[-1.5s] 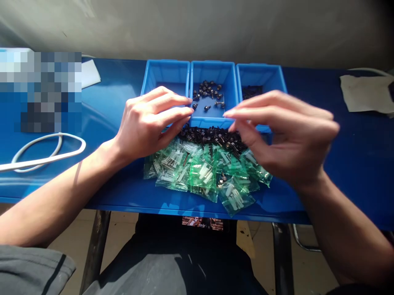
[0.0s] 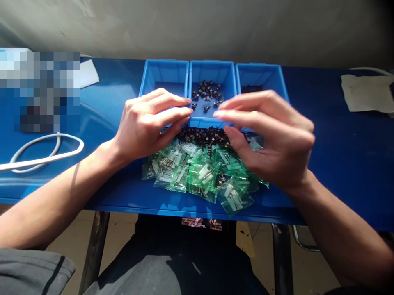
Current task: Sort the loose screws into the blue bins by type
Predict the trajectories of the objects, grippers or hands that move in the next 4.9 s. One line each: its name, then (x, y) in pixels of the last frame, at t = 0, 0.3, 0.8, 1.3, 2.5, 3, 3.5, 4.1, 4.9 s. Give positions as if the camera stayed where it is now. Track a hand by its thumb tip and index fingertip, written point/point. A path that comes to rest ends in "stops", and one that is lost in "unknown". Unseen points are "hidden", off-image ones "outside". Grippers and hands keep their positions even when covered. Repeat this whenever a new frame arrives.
long black screw: hidden hidden hidden (219, 131) (212, 125) (266, 80) hidden hidden hidden
long black screw: hidden hidden hidden hidden hidden hidden hidden (210, 140) (222, 131)
left hand: (190, 129)/(196, 119) (197, 137)/(201, 123) (183, 122)/(199, 118) (185, 121)/(193, 114) (199, 133)/(210, 130) (196, 156)/(190, 147) unknown
right hand: (225, 132)/(210, 118) (208, 147)/(195, 144) (212, 143)/(203, 149) (224, 130)/(221, 132) (237, 121)/(237, 110) (269, 90)/(262, 76) (237, 130)/(223, 133) (209, 148)/(212, 143) (234, 129)/(234, 130)

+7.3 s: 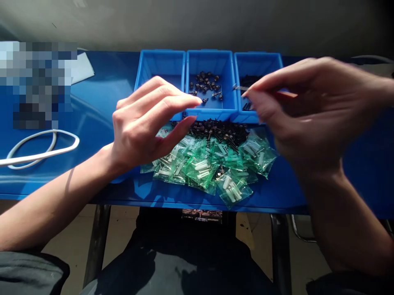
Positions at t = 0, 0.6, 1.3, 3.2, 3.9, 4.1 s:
green bag of wall plugs: (233, 188) (233, 188) (234, 187) (242, 169) hidden hidden
hex-head screw: hidden (219, 172) (223, 143) hidden hidden hidden
left hand: (191, 119)/(198, 106) (197, 137)/(205, 132) (218, 225)/(231, 217) (181, 139)/(183, 136) (191, 107)/(192, 98) (186, 115)/(189, 103)
right hand: (249, 95)/(247, 94) (232, 162)/(223, 175) (224, 136)/(229, 135) (207, 133)/(205, 145) (223, 132)/(211, 128) (216, 156)/(205, 164)

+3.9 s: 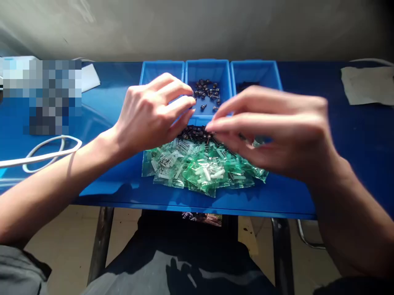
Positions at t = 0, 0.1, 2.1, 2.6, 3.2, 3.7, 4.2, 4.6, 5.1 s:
left hand: (189, 114)/(189, 105) (185, 121)/(187, 110) (189, 179)/(200, 160) (180, 120)/(187, 114) (178, 119)/(186, 114) (178, 120)/(187, 114) (179, 122)/(189, 117) (179, 122)/(189, 117) (181, 121)/(196, 115)
right hand: (219, 138)/(207, 134) (213, 160)/(203, 168) (222, 127)/(204, 121) (209, 134)/(196, 134) (213, 124)/(207, 112) (208, 141)/(201, 144) (213, 132)/(201, 113) (242, 94)/(247, 87) (214, 140)/(206, 139)

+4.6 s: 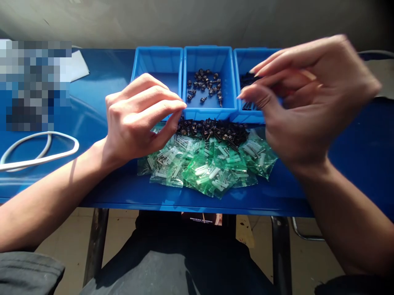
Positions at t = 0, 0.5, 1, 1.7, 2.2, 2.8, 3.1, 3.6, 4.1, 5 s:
left hand: (178, 116)/(189, 110) (180, 115)/(197, 109) (180, 117)/(203, 109) (180, 119)/(200, 109) (182, 120)/(198, 110) (181, 118)/(200, 109) (182, 118)/(191, 108) (182, 116)/(193, 110) (182, 119)/(193, 109) (182, 119)/(196, 111)
right hand: (249, 84)/(255, 75) (215, 136)/(207, 134) (214, 133)/(205, 140) (213, 132)/(208, 141) (226, 115)/(228, 111) (252, 86)/(243, 86) (232, 143)/(222, 136) (219, 129)/(208, 137) (208, 149)/(199, 152) (221, 134)/(208, 134)

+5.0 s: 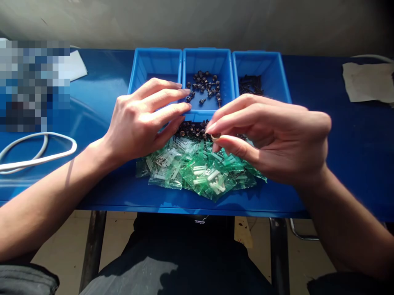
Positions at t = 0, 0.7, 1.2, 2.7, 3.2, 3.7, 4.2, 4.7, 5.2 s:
left hand: (181, 121)/(195, 113) (179, 119)/(195, 112) (179, 119)/(196, 112) (192, 125)/(199, 119) (178, 114)/(189, 109) (178, 114)/(191, 112) (176, 114)/(188, 110) (174, 113)/(190, 112) (181, 107)/(193, 103)
right hand: (220, 136)/(207, 137) (219, 143)/(206, 147) (220, 129)/(207, 133) (233, 105)/(226, 111) (233, 140)/(222, 141) (229, 135)/(220, 143) (229, 107)/(221, 113) (232, 134)/(218, 136) (229, 114)/(222, 118)

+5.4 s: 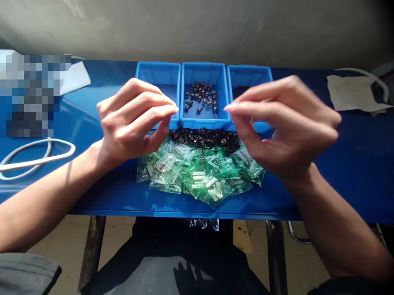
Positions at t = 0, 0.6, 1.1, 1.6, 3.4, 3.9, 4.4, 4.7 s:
left hand: (170, 115)/(183, 111) (165, 121)/(178, 117) (166, 121)/(177, 117) (167, 122)/(181, 118) unknown
right hand: (229, 121)/(219, 117) (210, 143)/(202, 146) (254, 98)/(253, 74) (205, 143)/(196, 144) (219, 141)/(204, 140) (221, 139)/(199, 140) (216, 141)/(200, 143) (213, 143)/(206, 145)

